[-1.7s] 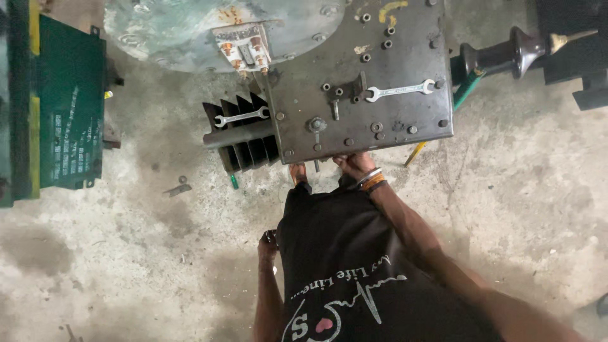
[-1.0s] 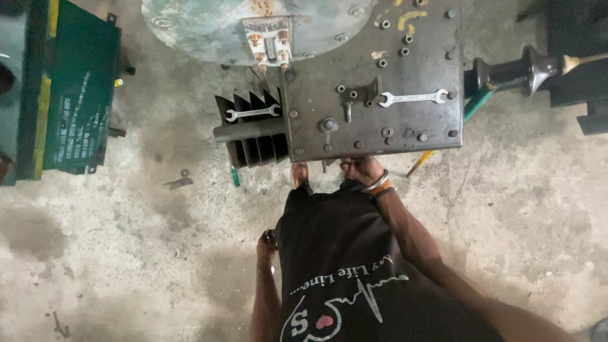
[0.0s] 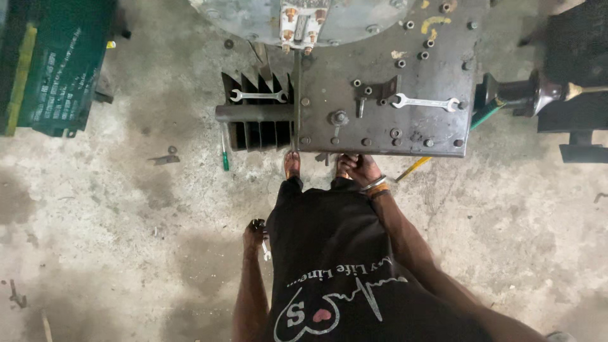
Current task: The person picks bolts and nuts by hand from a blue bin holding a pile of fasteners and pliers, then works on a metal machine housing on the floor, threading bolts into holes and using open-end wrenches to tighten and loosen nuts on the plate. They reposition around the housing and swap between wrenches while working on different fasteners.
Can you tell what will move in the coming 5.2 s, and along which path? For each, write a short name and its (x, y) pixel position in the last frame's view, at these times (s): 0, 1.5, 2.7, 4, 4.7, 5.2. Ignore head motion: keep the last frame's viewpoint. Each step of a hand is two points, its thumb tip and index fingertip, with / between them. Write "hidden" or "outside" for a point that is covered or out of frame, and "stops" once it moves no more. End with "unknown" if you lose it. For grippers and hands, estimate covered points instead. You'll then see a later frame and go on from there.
silver open-end wrench: (426, 103) (426, 103) (420, 104) (391, 143) (386, 162) (377, 172)
steel open-end wrench: (264, 243) (294, 166) (316, 183) (353, 176) (354, 179) (359, 180)
left hand: (265, 213)/(269, 210) (291, 135)/(294, 142) (332, 201)/(338, 181) (359, 145)/(362, 143) (359, 147)/(363, 143) (357, 155)/(358, 151)
right hand: (357, 138)/(352, 142) (367, 129)/(361, 139) (427, 112)/(427, 94) (394, 145)/(394, 135) (388, 167)/(391, 180) (377, 179)/(366, 188)

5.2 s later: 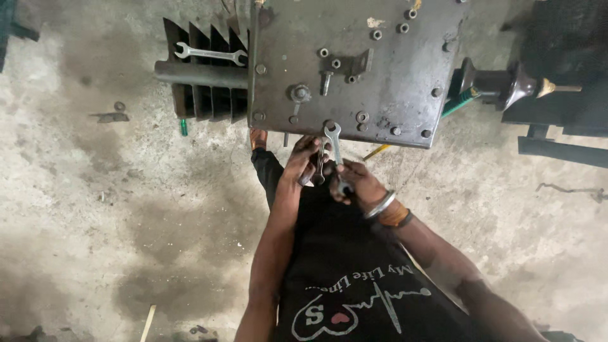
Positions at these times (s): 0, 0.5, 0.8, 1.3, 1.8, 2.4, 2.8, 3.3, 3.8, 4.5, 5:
silver open-end wrench: (337, 157) (308, 149) (323, 156) (338, 153) (300, 137) (330, 152) (348, 152) (346, 149) (345, 153) (324, 147) (297, 109)
steel open-end wrench: (320, 161) (326, 154) (324, 155) (322, 158) (327, 155) (319, 153) (322, 158) (316, 161) (316, 165) (329, 160) (334, 159)
hex-head bolt: (331, 125) (329, 125) (330, 124) (329, 124) (324, 124) (329, 124) (334, 127) (330, 130) (338, 133) (347, 125) (335, 120)
left hand: (321, 133)/(322, 130) (293, 146)/(307, 143) (313, 131)/(322, 123) (325, 128)/(326, 121) (286, 143)/(299, 126) (322, 127)/(326, 122) (326, 129)/(327, 127) (323, 137)/(328, 134) (329, 139)/(329, 140) (338, 133)/(341, 126) (334, 128)/(329, 123)
right hand: (338, 162)/(326, 171) (303, 153)/(288, 161) (319, 164)/(309, 167) (341, 159)/(338, 169) (289, 145)/(281, 155) (323, 161)/(333, 172) (347, 165)/(346, 176) (351, 153)/(350, 167) (351, 175)/(357, 164) (331, 187)/(310, 181) (272, 106)/(274, 88)

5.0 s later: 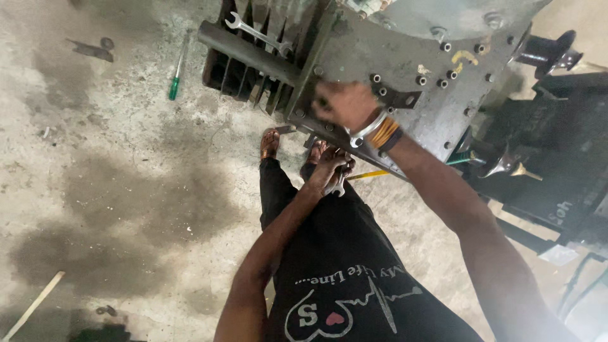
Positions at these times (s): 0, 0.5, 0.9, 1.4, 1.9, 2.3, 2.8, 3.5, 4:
silver open-end wrench: (342, 122) (381, 127) (352, 170) (348, 160) (396, 180) (382, 137) (377, 155) (347, 120) (385, 134)
steel open-end wrench: (342, 176) (336, 168) (336, 171) (333, 171) (330, 171) (329, 169) (333, 168) stops
hex-head bolt: (358, 142) (350, 137) (346, 138) (354, 140) (354, 140) (358, 139) (356, 138) (362, 141) (356, 138)
left hand: (352, 148)/(349, 142) (351, 138)/(348, 139) (347, 148)/(349, 139) (330, 140)/(337, 133) (350, 145)/(353, 140) (356, 142)/(360, 138) (358, 143)/(359, 139) (364, 143)/(361, 130) (363, 137)/(355, 141)
right hand: (311, 109)/(318, 94) (390, 110)/(404, 105) (348, 183)/(340, 191) (351, 147)/(347, 164) (398, 183)/(394, 185) (380, 133)/(384, 128) (373, 153)/(389, 143) (330, 80)/(350, 60) (395, 109)/(413, 114)

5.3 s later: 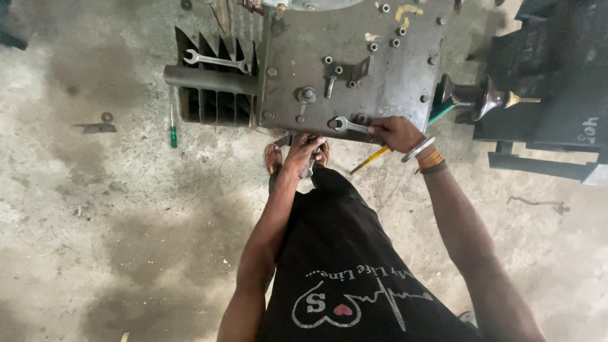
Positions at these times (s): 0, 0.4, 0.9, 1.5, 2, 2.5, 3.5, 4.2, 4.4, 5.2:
silver open-end wrench: (362, 128) (356, 114) (347, 146) (355, 149) (353, 119) (300, 143) (353, 112) (345, 149) (314, 149) (344, 145)
left hand: (329, 130)/(329, 129) (329, 131)/(325, 128) (329, 131)/(330, 131) (329, 133)/(325, 133) (331, 131)/(329, 132) (325, 145)/(326, 133) (332, 132)/(337, 130) stops
right hand: (364, 128)/(367, 131) (347, 110)/(354, 103) (337, 146)/(338, 151) (355, 150)/(354, 155) (349, 115)/(352, 107) (297, 129)/(280, 135) (345, 112)/(354, 99) (339, 143)/(342, 149) (308, 138)/(298, 139) (346, 144)/(350, 155)

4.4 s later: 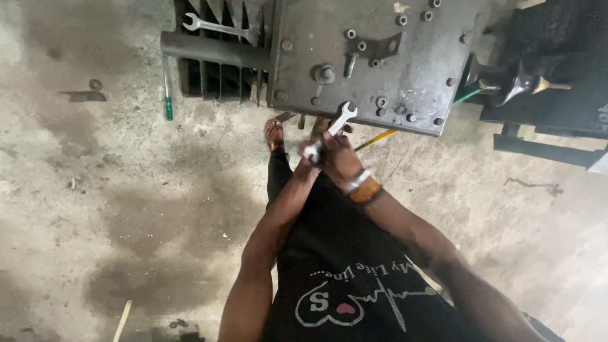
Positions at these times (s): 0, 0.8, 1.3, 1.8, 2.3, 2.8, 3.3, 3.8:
silver open-end wrench: (330, 132) (359, 128) (345, 134) (367, 140) (335, 135) (373, 136) (354, 136) (357, 141)
right hand: (323, 120)/(312, 121) (362, 127)/(365, 138) (346, 129)/(341, 131) (369, 145)/(361, 159) (325, 124)/(319, 134) (378, 138)/(373, 146) (351, 129)/(345, 131) (358, 148)/(352, 148)

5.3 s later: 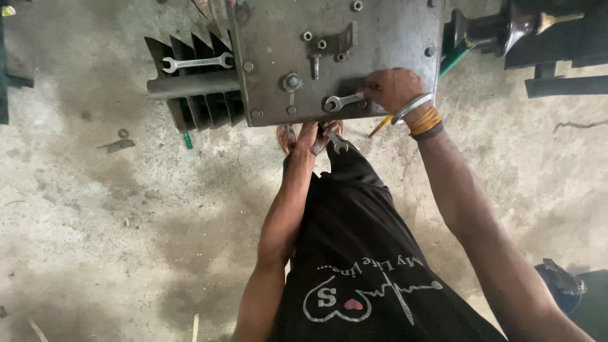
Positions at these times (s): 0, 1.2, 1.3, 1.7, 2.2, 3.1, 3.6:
silver open-end wrench: (354, 98) (363, 111) (360, 104) (348, 85) (323, 141) (355, 98) (351, 127)
steel open-end wrench: (333, 138) (334, 138) (331, 139) (334, 140) (337, 137) (333, 138) (317, 152)
left hand: (329, 96)/(330, 101) (331, 100)/(331, 100) (324, 99)/(327, 101) (327, 97)/(334, 102) (334, 93)/(338, 100) (326, 94)/(330, 98) (324, 133)/(320, 110)
right hand: (354, 93)/(365, 83) (371, 111)/(372, 112) (368, 103)/(370, 100) (340, 80)/(346, 69) (315, 142)/(316, 144) (357, 92)/(358, 82) (357, 131)/(359, 136)

